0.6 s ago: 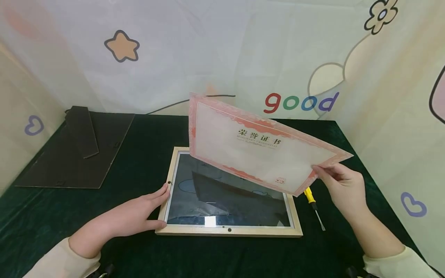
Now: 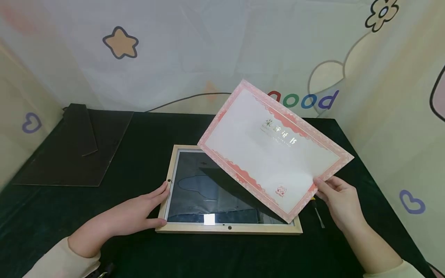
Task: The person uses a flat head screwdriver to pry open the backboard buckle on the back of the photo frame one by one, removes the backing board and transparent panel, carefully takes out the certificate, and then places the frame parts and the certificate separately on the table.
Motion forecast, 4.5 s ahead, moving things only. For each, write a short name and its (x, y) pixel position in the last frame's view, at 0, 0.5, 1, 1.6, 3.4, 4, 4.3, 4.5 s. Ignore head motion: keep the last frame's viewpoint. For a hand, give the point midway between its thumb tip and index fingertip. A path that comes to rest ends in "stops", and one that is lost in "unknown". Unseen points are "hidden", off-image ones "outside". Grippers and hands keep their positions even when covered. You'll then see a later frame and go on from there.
red-bordered certificate: (273, 151) (289, 159) (325, 150) (334, 154) (322, 152) stops
yellow-handled screwdriver: (315, 206) (315, 206) (315, 206) (315, 206) (315, 206) (308, 202) (302, 205) (297, 192)
right hand: (310, 173) (323, 182) (346, 179) (348, 179) (323, 188) (304, 202) (297, 199) (287, 201)

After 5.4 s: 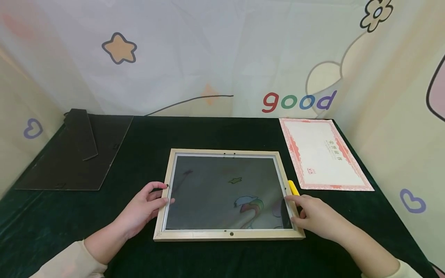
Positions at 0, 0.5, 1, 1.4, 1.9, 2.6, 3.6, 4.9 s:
transparent panel: (227, 192) (229, 194) (228, 196) (228, 194) (228, 191) (227, 193) (228, 191) (224, 157)
left hand: (174, 186) (175, 188) (174, 189) (175, 188) (178, 177) (181, 182) (177, 182) (176, 167)
right hand: (285, 206) (287, 211) (286, 212) (287, 212) (286, 211) (285, 208) (285, 208) (279, 175)

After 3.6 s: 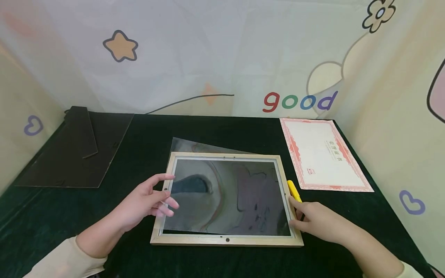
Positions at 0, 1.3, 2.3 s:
transparent panel: (228, 190) (225, 157) (226, 143)
left hand: (177, 181) (177, 166) (181, 150)
right hand: (285, 207) (279, 175) (274, 158)

